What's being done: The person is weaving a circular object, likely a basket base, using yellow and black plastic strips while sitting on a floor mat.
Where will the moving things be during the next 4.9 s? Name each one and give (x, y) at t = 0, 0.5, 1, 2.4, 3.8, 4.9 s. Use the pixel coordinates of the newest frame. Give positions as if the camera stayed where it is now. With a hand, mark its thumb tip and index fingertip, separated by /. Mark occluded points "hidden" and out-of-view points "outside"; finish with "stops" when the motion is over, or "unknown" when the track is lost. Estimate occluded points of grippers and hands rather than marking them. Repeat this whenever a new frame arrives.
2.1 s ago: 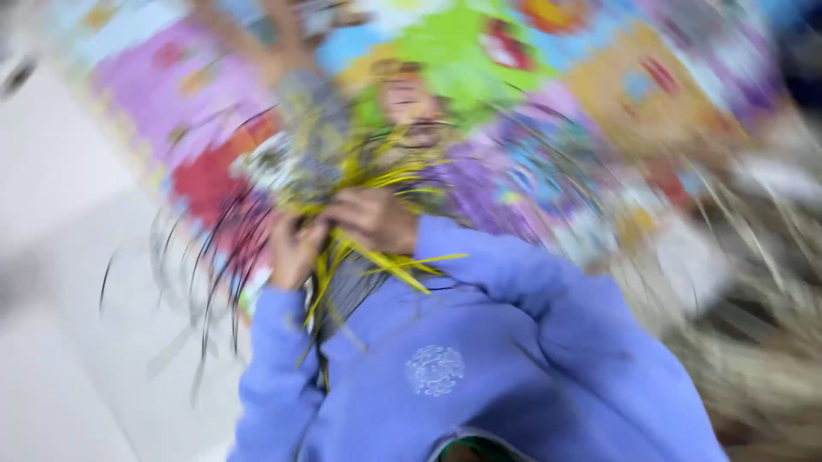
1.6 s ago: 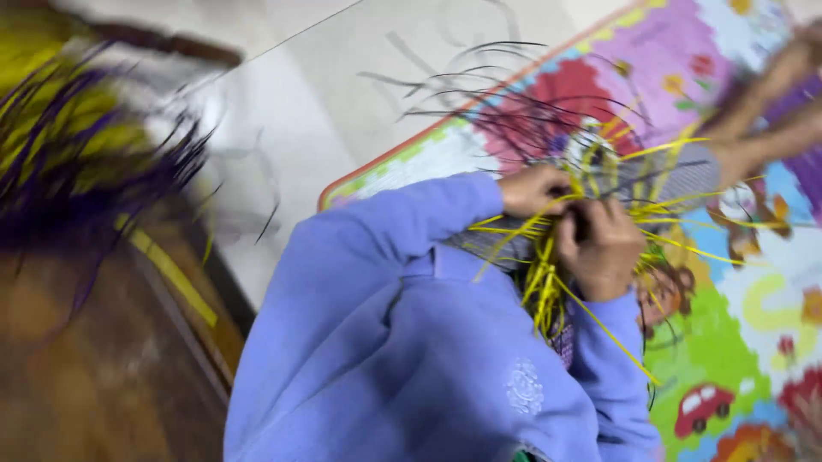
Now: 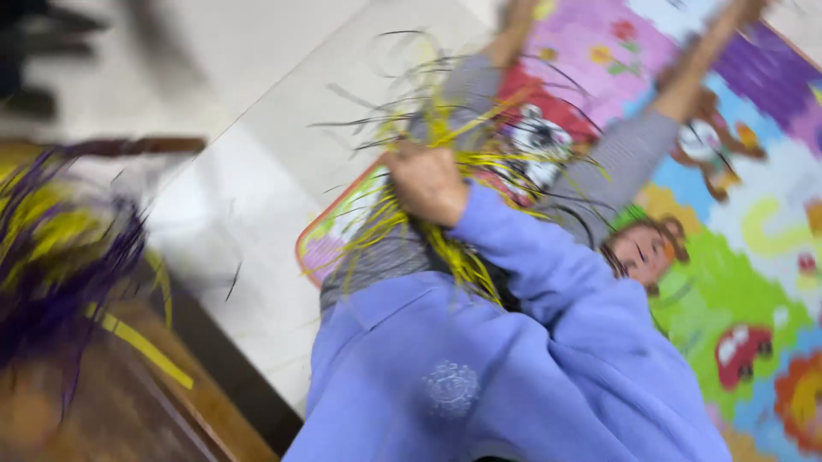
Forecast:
yellow and dark purple woven basket piece: (421, 173) (491, 149) (527, 153) (538, 176) stops
white keypad mobile phone: hidden hidden (332, 38) (482, 98) (482, 94) (479, 89)
right hand: (408, 177)/(398, 168) (468, 156)/(450, 153) (493, 137)/(484, 145) (496, 165)/(506, 178) stops

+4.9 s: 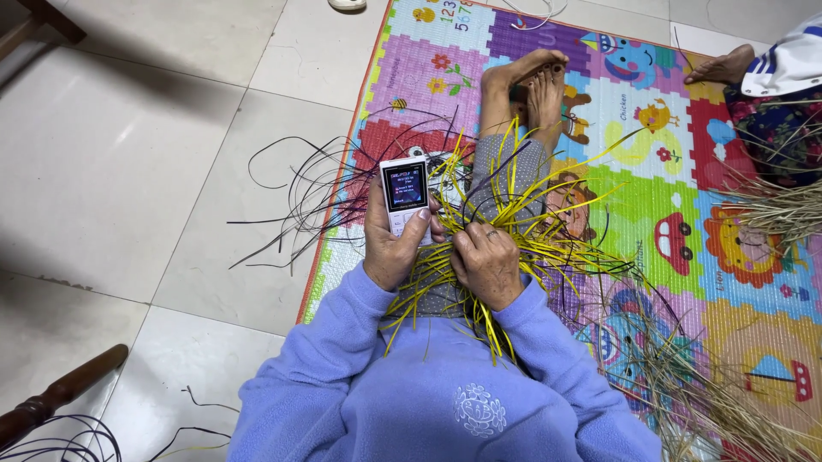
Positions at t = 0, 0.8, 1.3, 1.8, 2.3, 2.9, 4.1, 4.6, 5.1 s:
yellow and dark purple woven basket piece: (485, 231) (487, 232) (488, 232) (489, 234) (489, 236) (489, 235) (495, 277) (517, 292) (493, 290)
white keypad mobile phone: (406, 200) (405, 199) (406, 199) (407, 199) (407, 200) (405, 200) hidden hidden (90, 332)
right hand: (451, 241)/(462, 244) (453, 241)/(463, 246) (455, 241)/(464, 246) (455, 242)/(463, 246) (455, 244)/(463, 248) (455, 244)/(463, 248) (463, 293)/(469, 292) (490, 326)/(487, 318) (469, 312)/(469, 308)

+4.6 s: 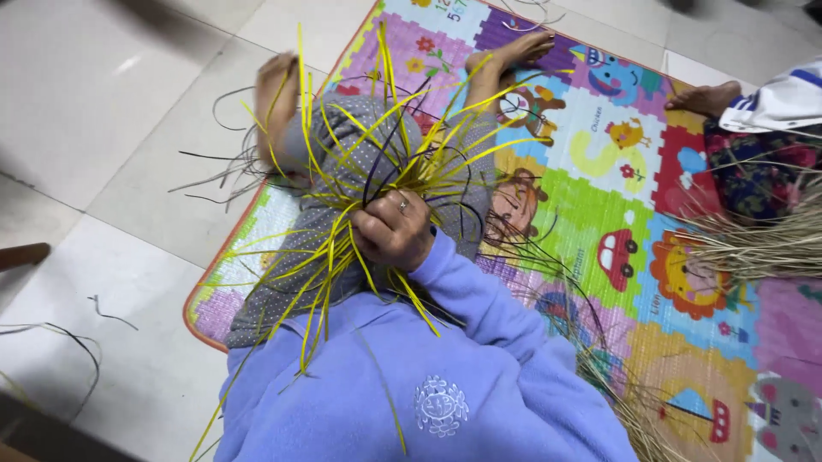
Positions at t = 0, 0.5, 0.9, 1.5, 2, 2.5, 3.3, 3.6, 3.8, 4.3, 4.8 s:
yellow and dark purple woven basket piece: (392, 195) (374, 197) (365, 204) (339, 192) (355, 167) (347, 160) (353, 177) (364, 177) stops
white keypad mobile phone: hidden outside (98, 213) hidden hidden (185, 260) stops
right hand: (351, 223)/(355, 219) (345, 218)/(343, 210) (337, 222)/(334, 219) (326, 199)/(331, 193) (333, 171)/(355, 177) (322, 187)/(346, 178) (335, 209)/(344, 194) (334, 204)/(353, 179) (345, 199)/(359, 182) (344, 202)/(353, 190) (350, 202)/(360, 187)

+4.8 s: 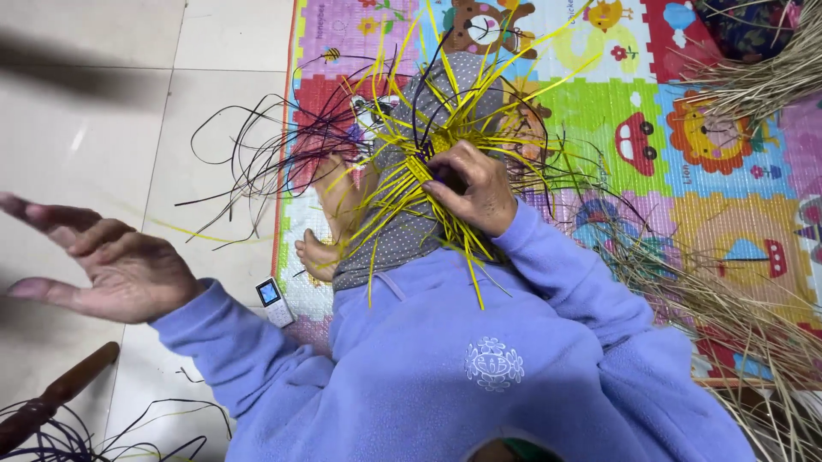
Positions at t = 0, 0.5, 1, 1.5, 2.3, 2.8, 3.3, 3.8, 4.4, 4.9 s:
yellow and dark purple woven basket piece: (434, 160) (432, 165) (430, 156) (434, 161) (440, 163) (445, 164) (453, 166) (454, 167) (456, 177) (458, 179)
left hand: (12, 279)/(18, 202) (391, 154)/(397, 152) (399, 144)/(391, 135) (401, 151)/(400, 151) (424, 162)/(417, 163) (424, 163)/(423, 171) (431, 167)/(425, 170) (438, 167)/(432, 170) (444, 168)/(440, 170) (448, 168)/(443, 169)
right hand: (428, 186)/(433, 167) (427, 187)/(424, 174) (429, 189)/(426, 175) (431, 191)/(427, 177) (433, 189)/(434, 180) (440, 179)/(447, 176) (451, 174)/(453, 176) (453, 179)/(457, 182) (446, 138)/(441, 133) (454, 142)/(445, 132)

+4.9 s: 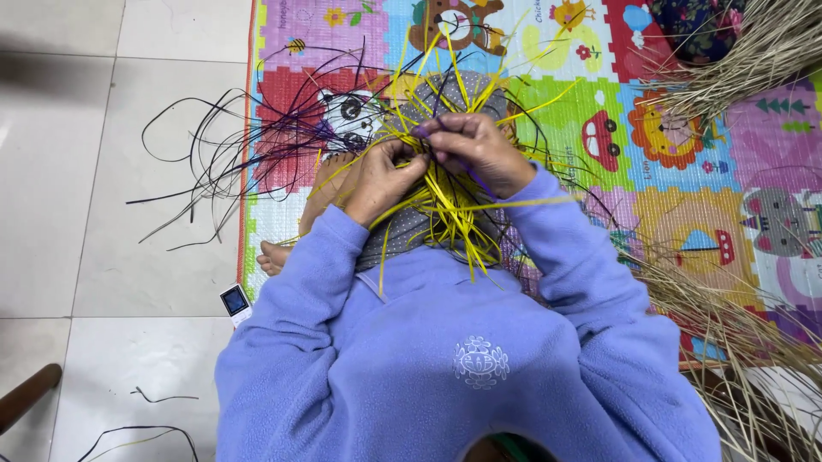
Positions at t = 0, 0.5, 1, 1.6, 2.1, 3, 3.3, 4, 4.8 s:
left hand: (428, 162)/(423, 163) (426, 165)/(421, 166) (422, 170)/(418, 167) (423, 173)/(418, 169) (420, 163)/(416, 165) (415, 164)/(412, 163) (413, 165)/(411, 168) (405, 150)/(408, 167) (413, 172)/(412, 172)
right hand: (436, 136)/(427, 125) (442, 165)/(432, 158) (433, 161)/(428, 155) (421, 165)/(428, 155) (471, 136)/(474, 113) (427, 151)/(426, 142) (437, 169)/(432, 170) (436, 178)/(432, 164) (435, 174)/(425, 156)

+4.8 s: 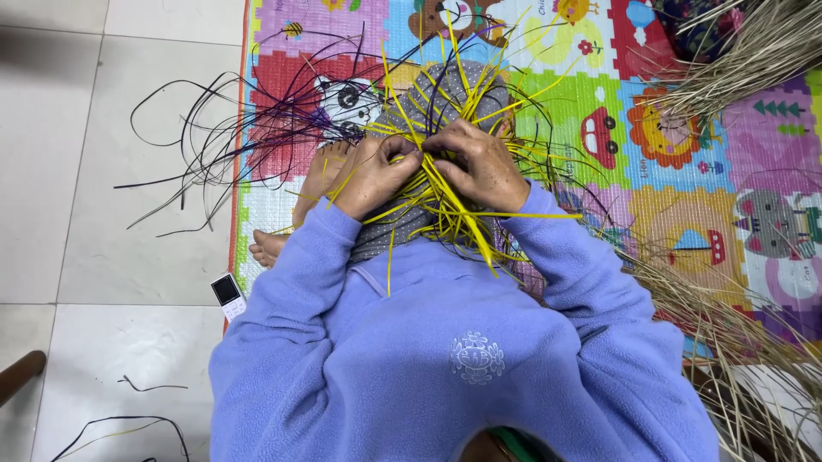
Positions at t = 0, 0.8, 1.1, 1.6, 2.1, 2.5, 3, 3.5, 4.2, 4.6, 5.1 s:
yellow and dark purple woven basket piece: (437, 167) (438, 161) (440, 166) (434, 168) (436, 168) (438, 157) (440, 156) (441, 156) (453, 165) (441, 164) (449, 171)
right hand: (438, 165)/(428, 147) (438, 167)/(429, 168) (424, 134)/(424, 129) (434, 171)/(433, 151) (438, 176)/(435, 171) (443, 178)/(444, 174) (441, 172)/(442, 177) (440, 166)/(443, 171) (505, 98)/(475, 106) (443, 171)/(450, 152) (439, 133)/(435, 132)

